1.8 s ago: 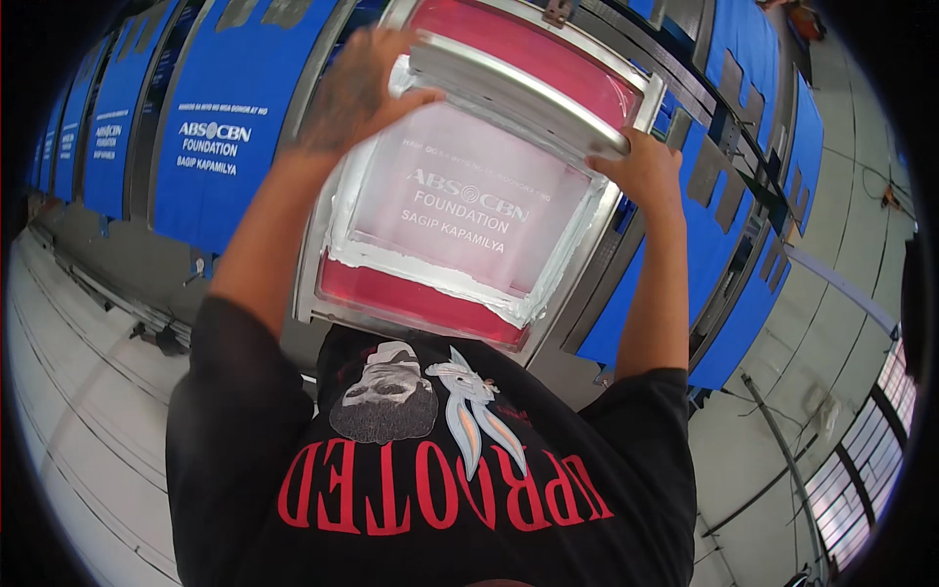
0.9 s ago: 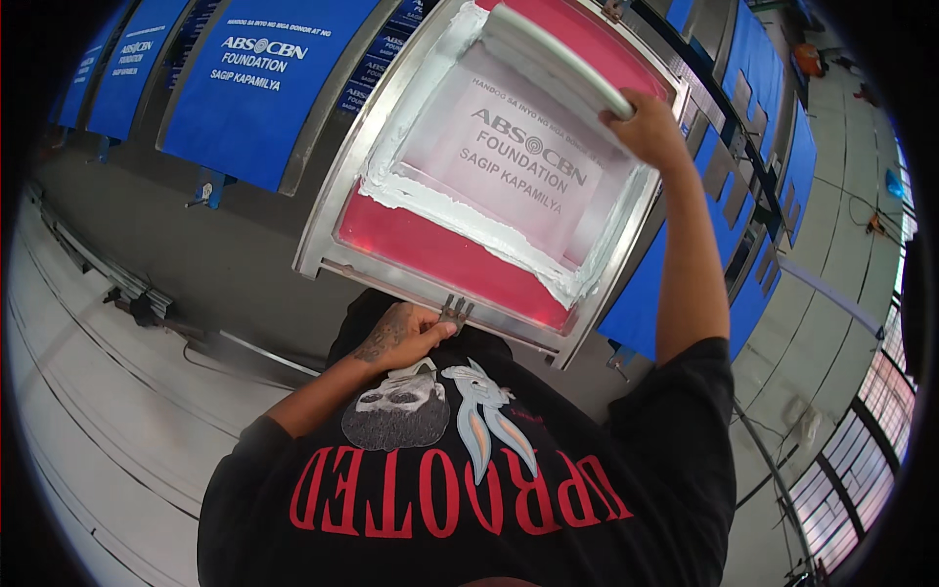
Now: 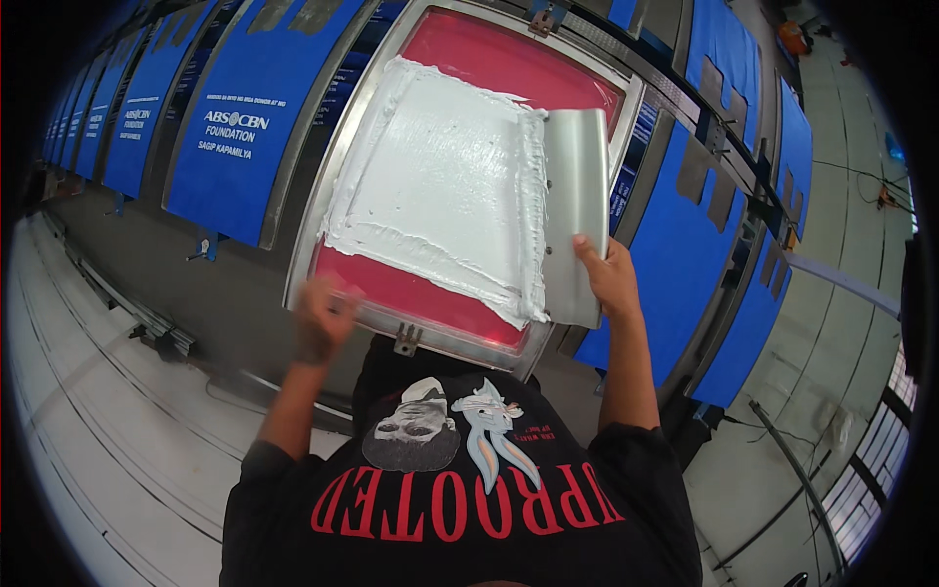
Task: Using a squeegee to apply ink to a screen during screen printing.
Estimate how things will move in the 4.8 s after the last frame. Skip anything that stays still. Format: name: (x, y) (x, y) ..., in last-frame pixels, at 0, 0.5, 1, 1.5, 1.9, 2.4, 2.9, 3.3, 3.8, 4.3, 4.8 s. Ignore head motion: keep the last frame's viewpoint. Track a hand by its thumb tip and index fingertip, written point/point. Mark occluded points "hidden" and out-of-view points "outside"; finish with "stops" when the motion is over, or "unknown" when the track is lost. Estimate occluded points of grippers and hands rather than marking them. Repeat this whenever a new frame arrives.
metal-handled squeegee: (574, 217) (625, 262) (707, 330) (705, 304) (694, 262) (645, 314) (627, 357) (621, 372) (661, 298) (682, 252) (658, 285)
metal-framed red printing screen: (462, 183) (505, 214) (629, 286) (656, 275) (664, 277) (630, 264) (641, 273) stops
left hand: (358, 294)/(337, 284) (347, 284)/(341, 296) (520, 320)/(502, 311) (523, 326)/(508, 324) (562, 408)/(560, 397) (577, 404)/(569, 404) (610, 369)/(609, 350) (584, 351)/(584, 352) (612, 269)/(616, 261) (645, 232)/(637, 219) (612, 260)/(616, 252)
right hand: (575, 237)/(572, 241) (637, 287)/(623, 284) (707, 347)/(694, 339) (709, 321)/(695, 316) (705, 296)/(704, 283) (678, 338)/(678, 319) (662, 379)/(665, 359) (657, 386)/(664, 378) (701, 331)/(711, 320) (705, 289)/(715, 286) (692, 315)/(699, 310)

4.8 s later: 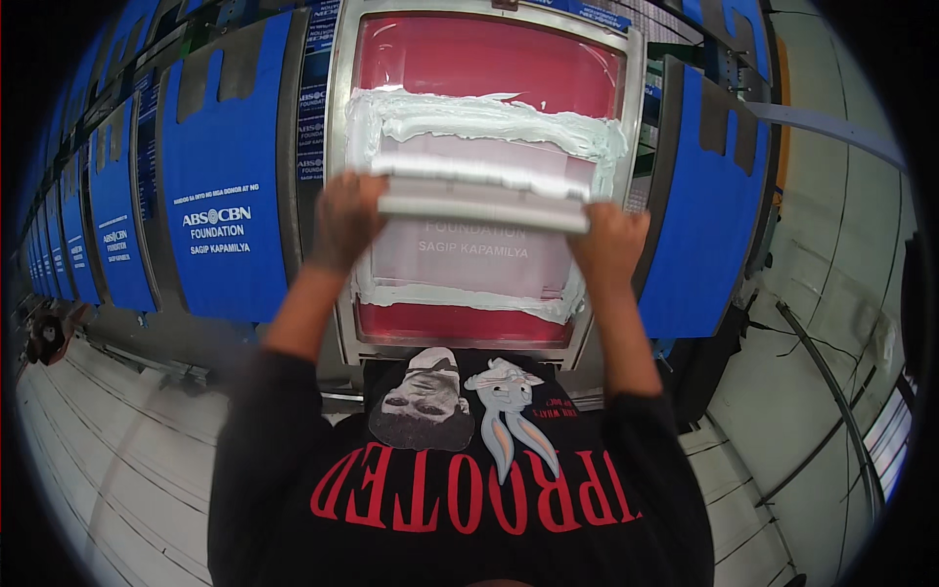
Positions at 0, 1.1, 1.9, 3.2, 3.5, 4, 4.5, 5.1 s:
metal-handled squeegee: (481, 205) (507, 95) (479, 80) (586, 207) (598, 213) (628, 229) (614, 211) (483, 178)
left hand: (387, 203)/(383, 193) (411, 104)/(399, 72) (472, 370)/(469, 379) (327, 298)/(328, 303) (333, 300)/(335, 304) (340, 295)/(348, 290) (363, 309)/(349, 291) (475, 367)/(472, 363)
right hand: (580, 226)/(586, 217) (601, 139)/(623, 121) (552, 110)/(565, 84) (601, 224)/(588, 227) (611, 236)/(598, 235) (630, 254)/(623, 250) (622, 237)/(613, 230) (542, 202)/(532, 187)

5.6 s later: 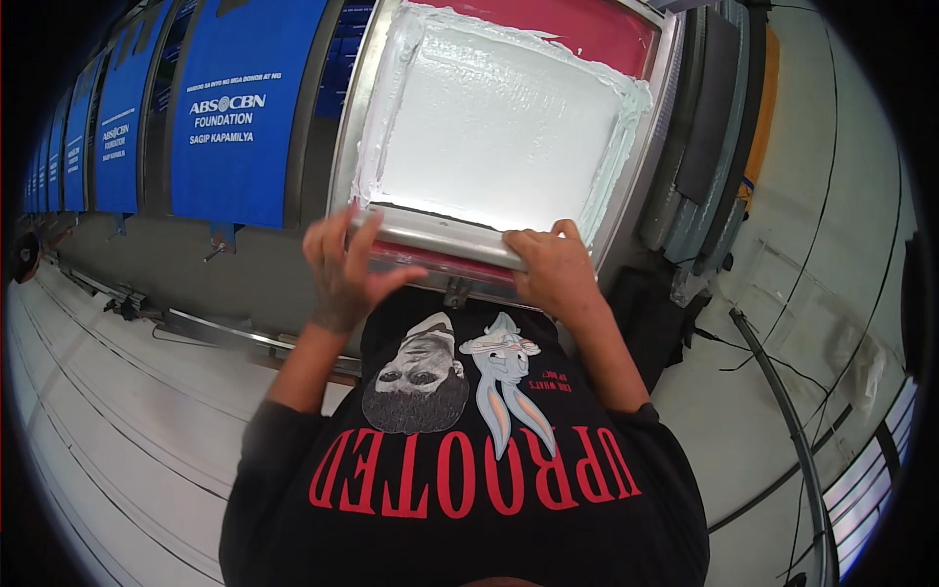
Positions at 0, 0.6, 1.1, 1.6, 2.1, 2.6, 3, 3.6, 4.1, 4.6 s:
metal-handled squeegee: (448, 239) (490, 190) (484, 241) (500, 162) (536, 78) (507, 150) (554, 40) (536, 27) (511, 67) (478, 188)
left hand: (412, 259)/(380, 227) (395, 166)/(398, 169) (379, 212)/(383, 203) (396, 140)/(390, 121) (439, 70)/(427, 49) (407, 133)/(411, 124) (457, 26)/outside (463, 312)/(450, 327) (471, 311)/(460, 325) (469, 302)/(452, 312)
right hand: (526, 270)/(512, 240) (580, 226)/(591, 215) (579, 259)/(581, 250) (600, 195)/(611, 185) (612, 132)/(629, 126) (597, 187)/(606, 181) (635, 95)/(654, 85) (618, 71)/(625, 46) (575, 107)/(581, 88) (554, 232)/(550, 208)

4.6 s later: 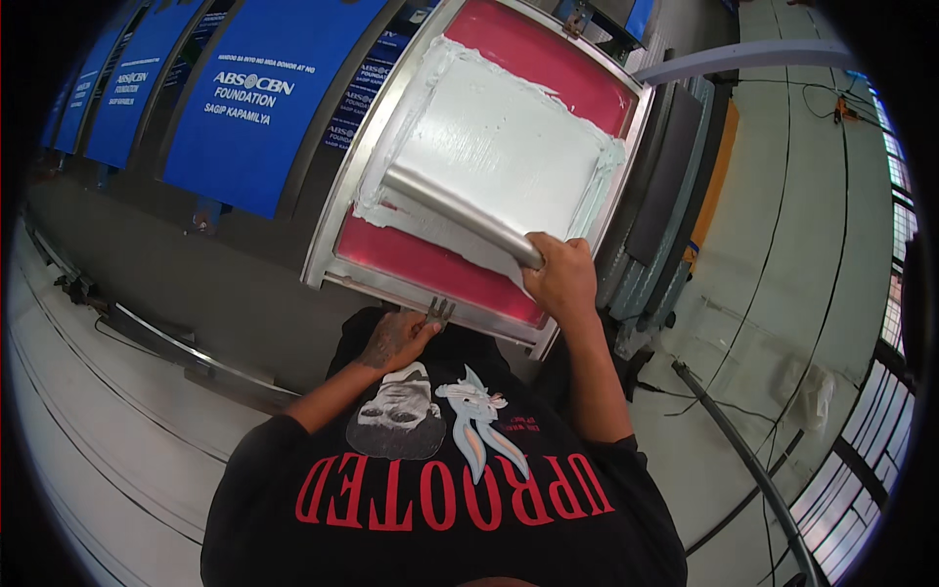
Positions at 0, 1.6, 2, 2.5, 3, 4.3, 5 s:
metal-handled squeegee: (469, 214) (526, 130) (481, 224) (469, 256) (539, 110) (455, 223) (584, 212)
left hand: (438, 327)/(418, 336) (449, 102)/(450, 84) (395, 189)/(401, 178) (377, 211)/(383, 207) (460, 82)/(465, 53) (435, 328)/(421, 345) (328, 212)/(309, 214)
right hand: (531, 263)/(531, 240) (590, 182)/(597, 174) (558, 267)/(563, 259) (550, 284)/(555, 279) (602, 162)/(618, 154) (521, 264)/(516, 238) (592, 229)/(577, 238)

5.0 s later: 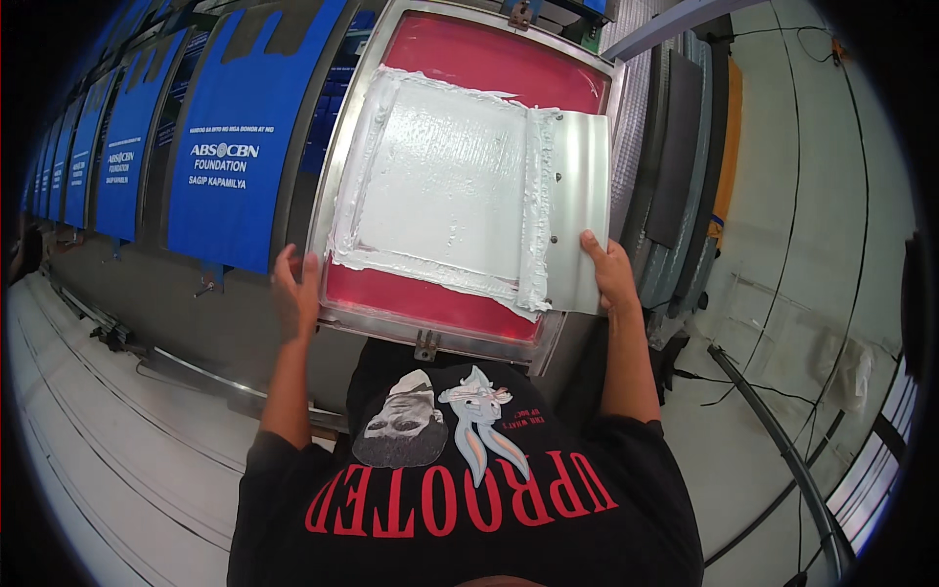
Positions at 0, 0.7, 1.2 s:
metal-handled squeegee: (575, 213) (689, 433) (717, 452)
metal-framed red printing screen: (458, 183) (623, 332) (687, 355)
left hand: (316, 257)/(302, 259) (485, 328)/(471, 303) (596, 340)/(578, 311)
right hand: (584, 230)/(573, 240) (684, 456)/(678, 432) (713, 473)/(704, 452)

